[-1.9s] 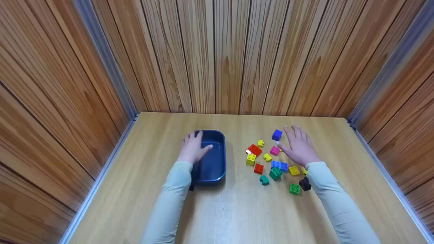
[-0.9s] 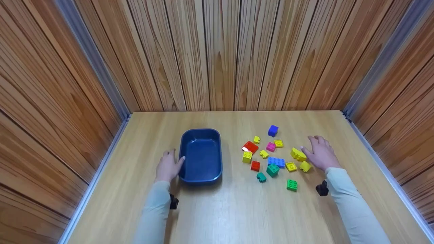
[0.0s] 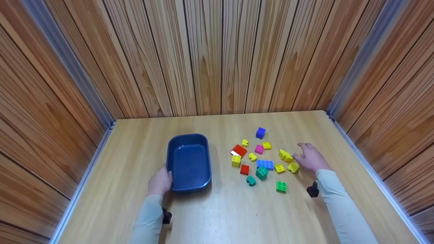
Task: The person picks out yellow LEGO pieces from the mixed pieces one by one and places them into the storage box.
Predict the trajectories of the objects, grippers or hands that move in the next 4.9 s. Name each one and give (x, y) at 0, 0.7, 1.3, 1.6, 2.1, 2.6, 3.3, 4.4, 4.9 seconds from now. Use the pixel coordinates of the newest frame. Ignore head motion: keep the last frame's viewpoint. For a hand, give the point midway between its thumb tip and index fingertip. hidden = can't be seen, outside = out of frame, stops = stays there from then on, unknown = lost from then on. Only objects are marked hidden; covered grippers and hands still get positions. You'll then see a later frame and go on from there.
yellow half-round LEGO brick: (285, 156) (285, 156) (285, 153) (285, 153) (286, 151) (276, 141) (253, 132) (198, 145) (188, 158)
right hand: (298, 150) (288, 155) (289, 156) (288, 156) (289, 154) (279, 144) (255, 136) (201, 149) (191, 160)

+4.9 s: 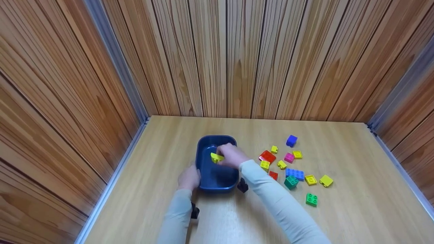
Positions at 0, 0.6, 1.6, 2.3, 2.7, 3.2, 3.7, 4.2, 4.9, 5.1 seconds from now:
yellow half-round LEGO brick: (217, 158) (213, 171) (211, 175) stops
right hand: (220, 161) (216, 173) (216, 177) (217, 176) (217, 169) (224, 157) (236, 149) (256, 147) (272, 148) (273, 149)

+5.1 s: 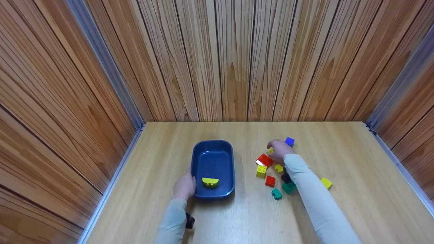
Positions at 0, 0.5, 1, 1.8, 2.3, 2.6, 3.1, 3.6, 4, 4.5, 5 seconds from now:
small yellow LEGO brick: (271, 150) (271, 151) (271, 151) (274, 152) (278, 151) (278, 148) (268, 144) (255, 143) (241, 142) (221, 150) (207, 160)
right hand: (270, 152) (270, 154) (270, 154) (274, 154) (279, 151) (278, 150) (269, 146) (255, 145) (242, 144) (222, 152) (209, 161)

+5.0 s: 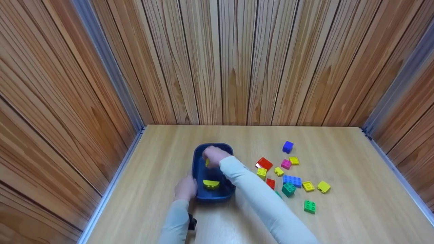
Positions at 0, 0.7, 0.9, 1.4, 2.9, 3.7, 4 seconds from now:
small yellow LEGO brick: (207, 163) hidden hidden hidden (204, 172) stops
right hand: (209, 164) (204, 173) (204, 173) (204, 174) (226, 149) (282, 149) (302, 157)

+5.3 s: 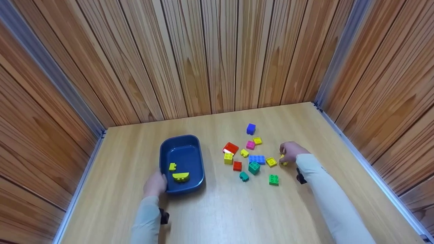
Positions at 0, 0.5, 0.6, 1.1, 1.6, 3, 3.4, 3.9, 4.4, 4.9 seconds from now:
yellow curved-top LEGO brick: (283, 159) (283, 157) (283, 157) (283, 154) (264, 141) (186, 152) (176, 159) (177, 164) (180, 166) (181, 168)
right hand: (282, 158) (283, 159) (284, 159) (284, 157) (265, 143) (187, 154) (179, 160) (181, 165) stops

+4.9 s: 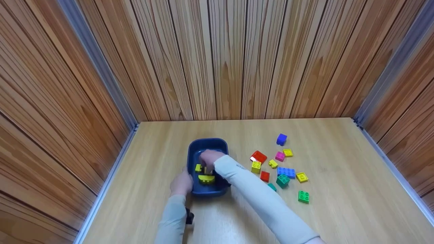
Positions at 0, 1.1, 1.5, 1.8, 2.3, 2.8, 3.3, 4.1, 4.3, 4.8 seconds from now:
right hand: (209, 169) (234, 144) (260, 139) (276, 140) (288, 147) (289, 152) (288, 154) (288, 155) (288, 155) (292, 152)

